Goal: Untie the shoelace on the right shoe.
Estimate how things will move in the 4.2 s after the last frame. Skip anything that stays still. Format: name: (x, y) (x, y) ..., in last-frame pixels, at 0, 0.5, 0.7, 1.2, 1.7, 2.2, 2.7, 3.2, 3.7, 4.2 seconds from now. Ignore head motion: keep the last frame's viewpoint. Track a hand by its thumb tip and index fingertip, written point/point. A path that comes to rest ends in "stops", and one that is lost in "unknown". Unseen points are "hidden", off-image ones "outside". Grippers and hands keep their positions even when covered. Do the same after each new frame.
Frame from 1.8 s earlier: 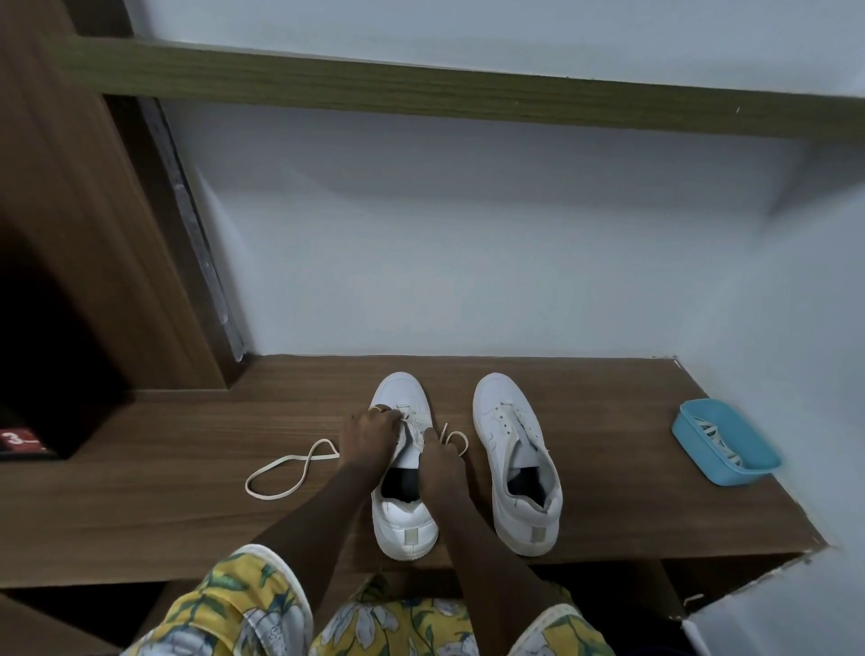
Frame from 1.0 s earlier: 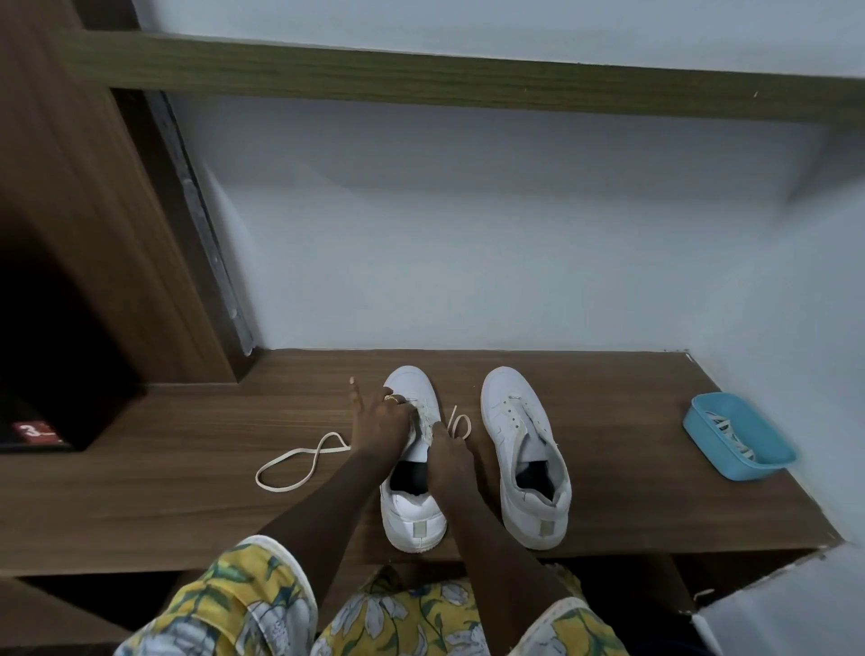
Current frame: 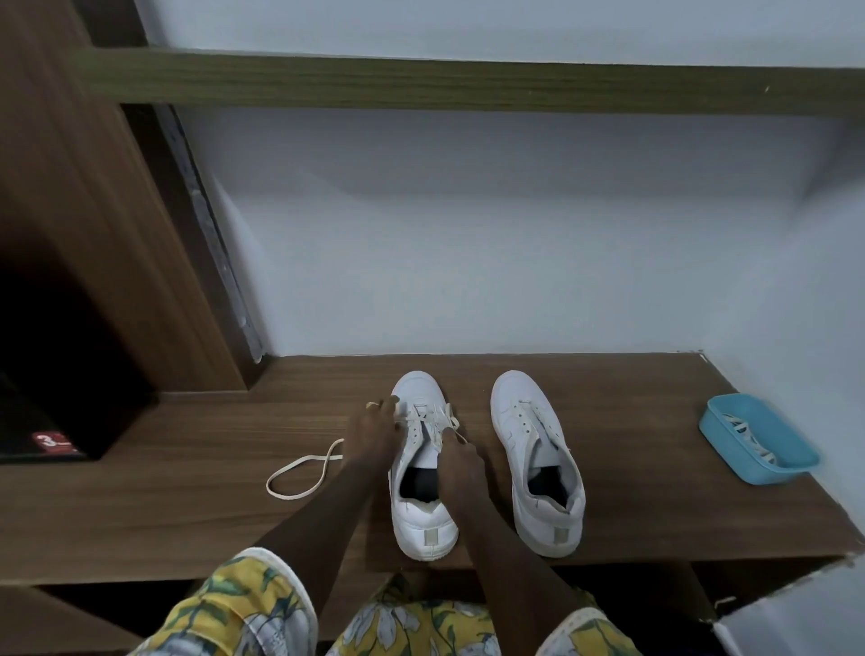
white shoelace: (314, 463) (314, 462) (315, 457) (318, 461) (323, 458) (312, 457) (324, 456) (318, 457) (312, 455) (329, 454)
left hand: (402, 431)/(397, 418) (391, 472)/(391, 452) (347, 451)/(355, 448) (405, 417)/(405, 419) (398, 414)/(397, 414) (350, 432)/(348, 422) (416, 409)/(416, 411) (368, 428)/(373, 422) (354, 431)/(356, 431) (417, 409)/(416, 407)

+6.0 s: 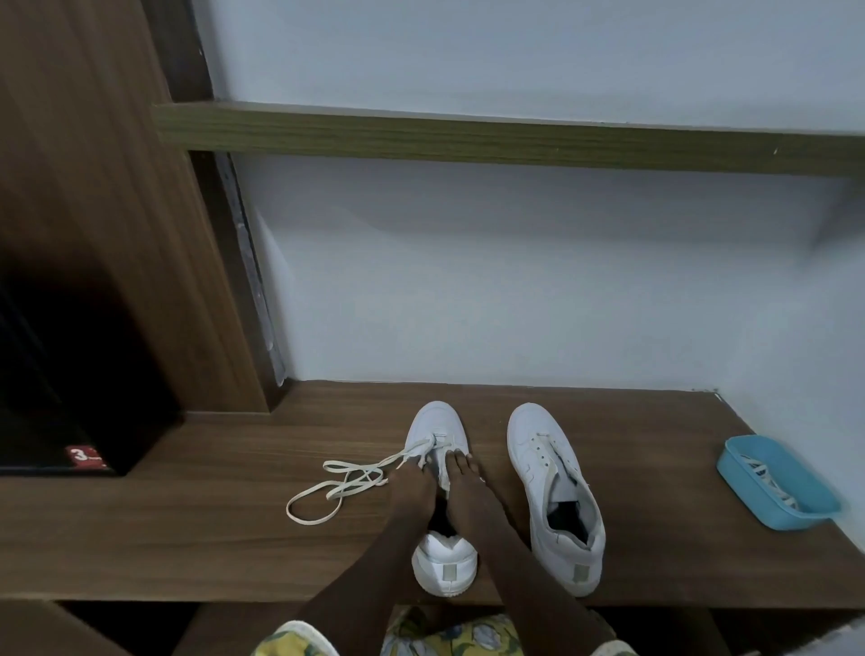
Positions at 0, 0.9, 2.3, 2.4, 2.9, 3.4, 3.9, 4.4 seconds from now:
white shoelace: (351, 479) (355, 479) (385, 470) (384, 469) (388, 466) (389, 462) (395, 458) (389, 463)
left hand: (422, 464)/(420, 464) (417, 464)/(418, 459) (424, 462)/(412, 476) (414, 472)/(412, 476) (417, 471)/(414, 478) (412, 474)/(413, 474) (418, 466)/(412, 475) (409, 476)/(411, 476)
right hand: (446, 492)/(450, 445) (441, 444)/(438, 447) (459, 452)/(474, 438) (441, 451)/(445, 433) (473, 448)/(493, 436) (436, 450)/(433, 446) (492, 461)/(508, 459) (436, 451)/(433, 453)

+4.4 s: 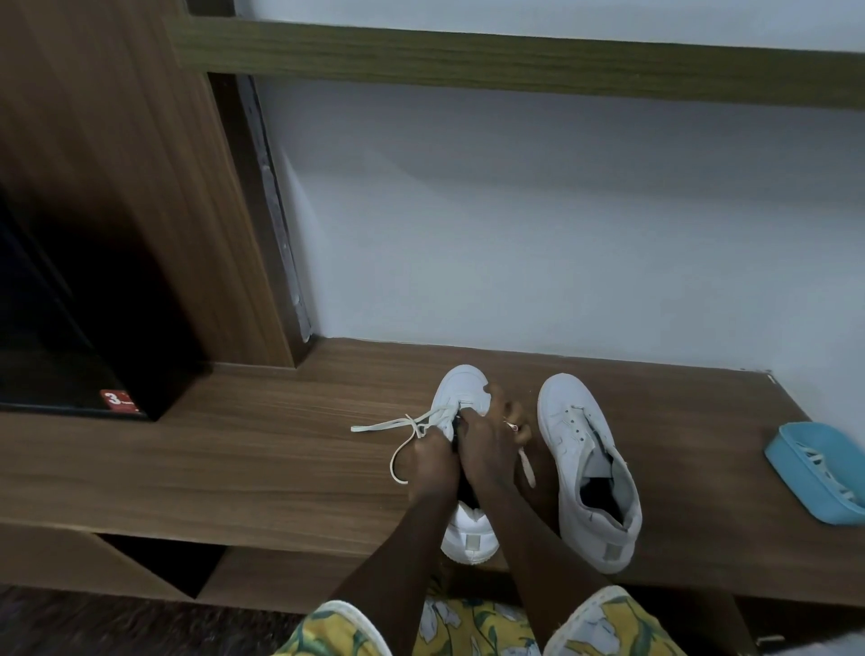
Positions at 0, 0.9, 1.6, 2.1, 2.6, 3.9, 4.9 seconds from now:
white shoelace: (415, 426) (414, 426) (415, 426) (414, 425) (414, 425) (506, 425) (405, 438)
left hand: (435, 440)/(437, 440) (436, 442)/(436, 437) (443, 434)/(436, 439) (435, 439)/(435, 437) (436, 444)/(435, 437) (445, 413)/(446, 410) (358, 413)/(342, 408)
right hand: (464, 417)/(461, 419) (468, 418)/(463, 416) (505, 436)/(511, 436) (476, 417)/(476, 407) (490, 428)/(501, 406) (463, 453)/(493, 417) (468, 452)/(506, 421)

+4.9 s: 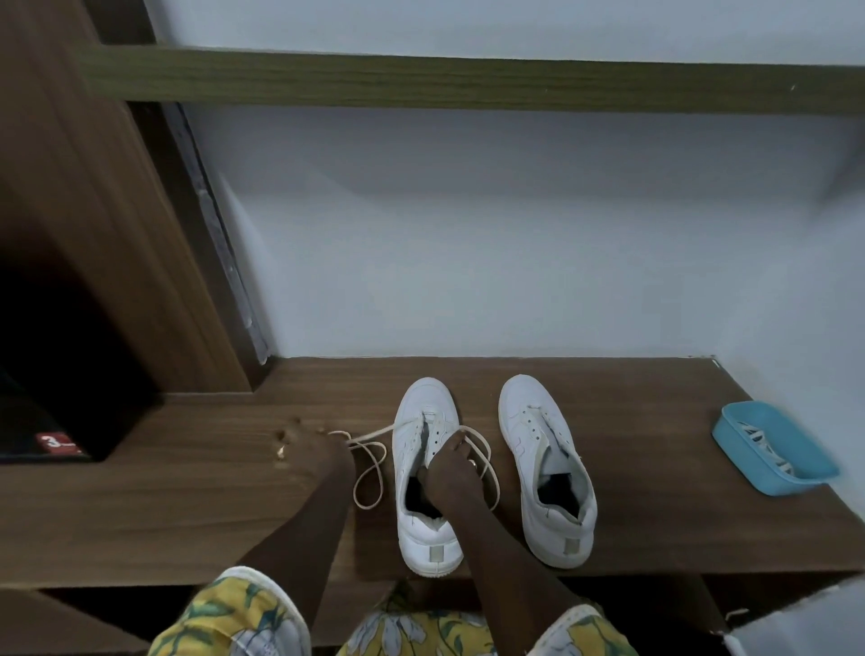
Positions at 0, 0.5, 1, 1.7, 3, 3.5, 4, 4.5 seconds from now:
white shoelace: (368, 453) (342, 451) (333, 455) (319, 461) (310, 465) (315, 466) (307, 464) (326, 466)
left hand: (317, 432)/(301, 429) (399, 419)/(392, 421) (304, 463)/(293, 463) (405, 419)/(401, 421) (407, 416)/(402, 411) (403, 425)/(399, 421) (367, 462)/(359, 457) (314, 510)/(303, 489)
right hand: (431, 462)/(467, 426) (430, 464)/(467, 430) (423, 462)/(458, 418) (422, 464)/(458, 423) (439, 461)/(447, 422) (440, 469)/(450, 425) stops

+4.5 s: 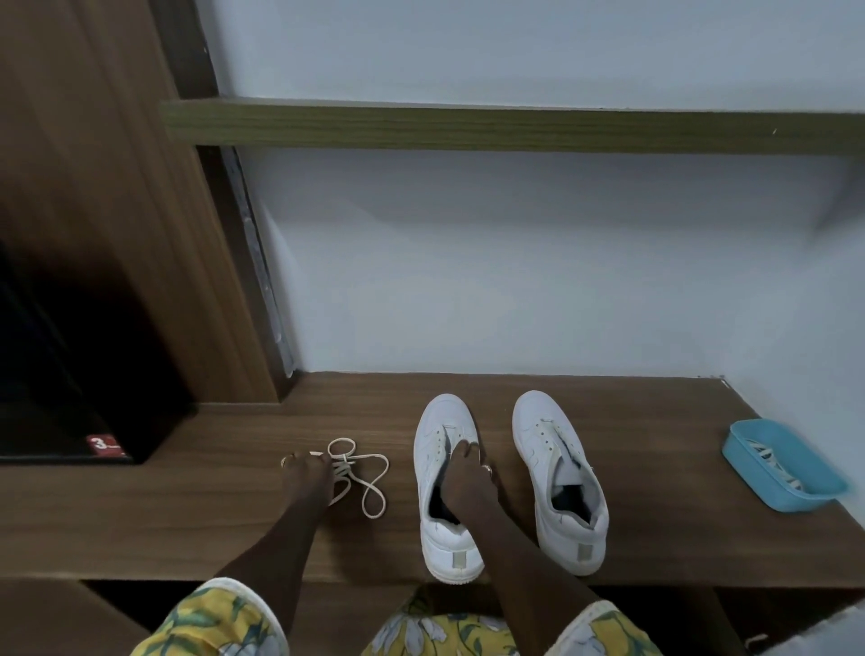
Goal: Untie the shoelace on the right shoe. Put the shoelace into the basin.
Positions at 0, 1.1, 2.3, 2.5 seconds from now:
white shoelace: (349, 473) (344, 457) (680, 460) (769, 570)
left hand: (337, 514)/(327, 494) (297, 496)/(303, 479) (594, 442)/(582, 468) (702, 498)/(703, 531)
right hand: (448, 476)/(467, 439) (311, 497)/(314, 469) (692, 462)/(693, 485) (786, 586)/(779, 544)

